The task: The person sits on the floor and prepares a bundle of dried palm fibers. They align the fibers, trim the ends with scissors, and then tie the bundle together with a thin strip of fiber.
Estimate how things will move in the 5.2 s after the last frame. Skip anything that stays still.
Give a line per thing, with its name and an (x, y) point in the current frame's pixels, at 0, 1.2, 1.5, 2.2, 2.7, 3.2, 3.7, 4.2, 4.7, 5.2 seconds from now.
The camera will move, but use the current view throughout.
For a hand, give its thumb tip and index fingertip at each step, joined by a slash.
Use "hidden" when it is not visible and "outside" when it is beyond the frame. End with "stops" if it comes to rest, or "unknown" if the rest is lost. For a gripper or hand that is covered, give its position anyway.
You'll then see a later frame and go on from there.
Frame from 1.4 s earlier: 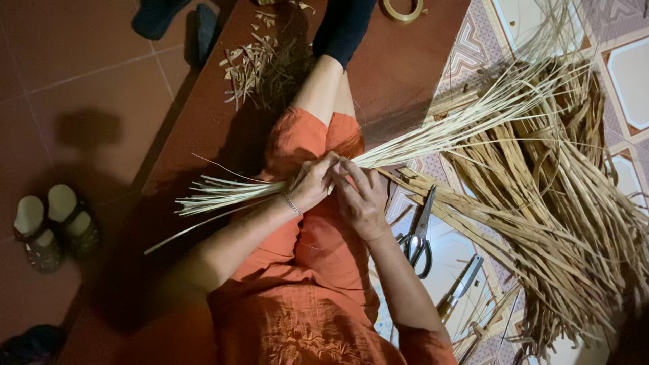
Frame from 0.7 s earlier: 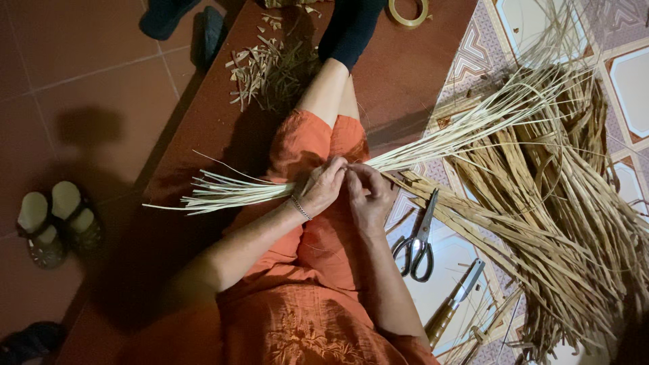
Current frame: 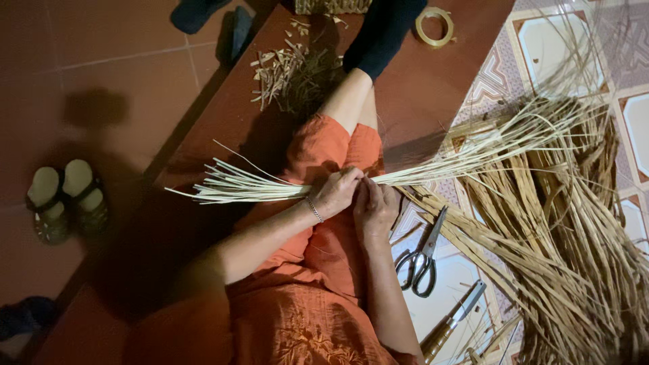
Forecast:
bundle of pale palm fibers: (426, 170) (423, 177) (419, 177) (421, 170) (421, 166) (413, 159) (368, 179) (396, 138) (375, 174) (359, 179)
short fiber tie strip: (364, 177) (363, 188) (361, 186) (355, 183) (346, 183) (342, 181) (224, 184) (249, 178) (237, 163) (236, 168)
left hand: (356, 179)/(359, 176) (361, 188)/(355, 187) (355, 179)/(347, 180) (358, 186)/(359, 176) (345, 173)/(338, 181) (346, 162)/(338, 168) (289, 187)/(286, 182) (245, 161)/(246, 153) (238, 154)/(235, 146) (326, 182)/(333, 140)
right hand: (365, 184)/(366, 177) (369, 193)/(364, 192) (371, 194)/(372, 193) (361, 198)/(358, 199) (354, 191)/(354, 195) (355, 190)/(350, 188) (430, 148)/(434, 140) (648, 63)/(631, 56) (627, 155)/(596, 155) (466, 160)/(441, 177)

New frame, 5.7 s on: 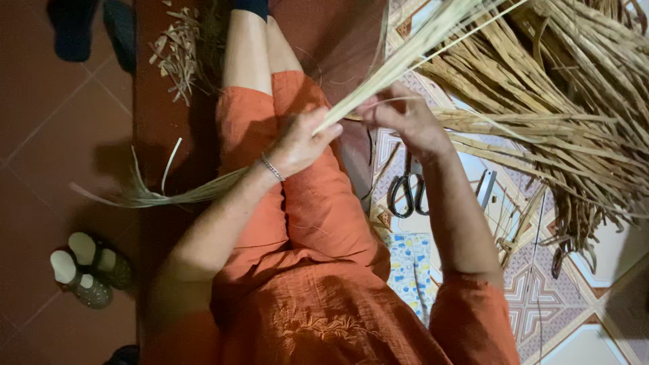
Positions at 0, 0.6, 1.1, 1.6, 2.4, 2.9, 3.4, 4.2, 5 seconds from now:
bundle of pale palm fibers: (333, 118) (323, 130) (313, 139) (316, 138) (316, 134) stops
short fiber tie strip: (164, 200) (154, 189) (148, 180) (148, 180) (146, 181) (140, 179) (137, 177) (140, 170) (145, 175)
short brown fiber tie strip: (386, 164) (385, 160) (354, 153) (344, 126) (338, 127) (347, 116) (348, 113) (345, 123) (341, 123)
left hand: (339, 127)/(330, 125) (333, 131)/(324, 129) (330, 134)/(325, 135) (333, 131)/(337, 119) (340, 116)/(336, 117) (346, 122)/(344, 114) (339, 118)/(341, 113) (339, 126)/(336, 122) (334, 118)/(327, 118)
right hand: (376, 102)/(372, 98) (379, 175)/(388, 177) (358, 165)/(363, 162) (347, 141)/(345, 135) (353, 137)/(351, 131) (350, 119)/(348, 112) (351, 122)/(353, 114) (352, 120)/(350, 131) (357, 126)/(360, 137)

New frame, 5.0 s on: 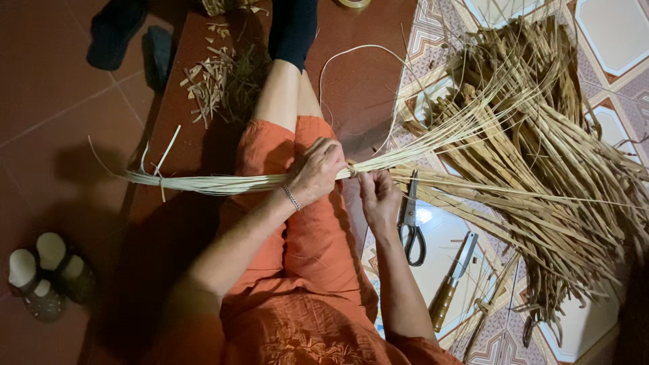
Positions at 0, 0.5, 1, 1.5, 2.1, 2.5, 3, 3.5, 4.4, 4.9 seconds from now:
left hand: (344, 163)/(339, 162) (333, 158)/(327, 157) (344, 168)/(340, 166) (342, 157)/(334, 163) (340, 165)/(343, 161) (341, 166)/(344, 161) (339, 170)/(341, 156) (341, 169)/(338, 162) (338, 172)/(337, 173) (329, 167)/(328, 165)
right hand: (363, 173)/(364, 184) (361, 180)/(364, 190) (356, 175)/(354, 189) (349, 178)/(348, 189) (346, 182)/(350, 173) (351, 174)/(354, 171) (350, 174)/(355, 169) (348, 176)/(351, 170) (354, 178)/(353, 178) (353, 179)/(356, 181)

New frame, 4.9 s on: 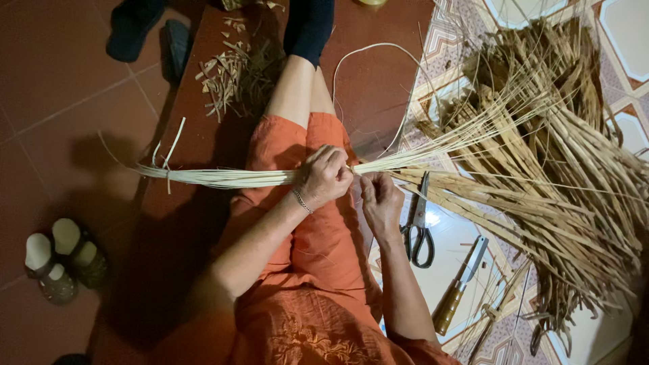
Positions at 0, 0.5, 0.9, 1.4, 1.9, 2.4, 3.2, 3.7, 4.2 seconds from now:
bundle of pale palm fibers: (335, 172) (333, 173) (331, 184) (292, 203) (328, 234) (315, 210) outside outside (58, 315)
short fiber tie strip: (168, 175) (171, 179) (148, 177) (137, 182) (128, 185) (120, 188) (102, 86) (103, 227) hidden
short brown fiber tie strip: (352, 170) (349, 169) hidden hidden hidden (288, 209) hidden hidden (73, 305)
left hand: (340, 164)/(340, 162) (347, 172)/(341, 158) (314, 191)/(314, 178) (230, 223)/(233, 207) (286, 231)/(289, 219) (285, 221)/(269, 217) outside outside outside
right hand: (364, 178)/(367, 180) (377, 181)/(364, 180) (448, 147)/(427, 129) (503, 114)/(484, 101) (595, 262)/(581, 271) (587, 206)/(577, 207) (234, 204)/(226, 123) (212, 166)/(195, 158) (191, 217)/(171, 208)

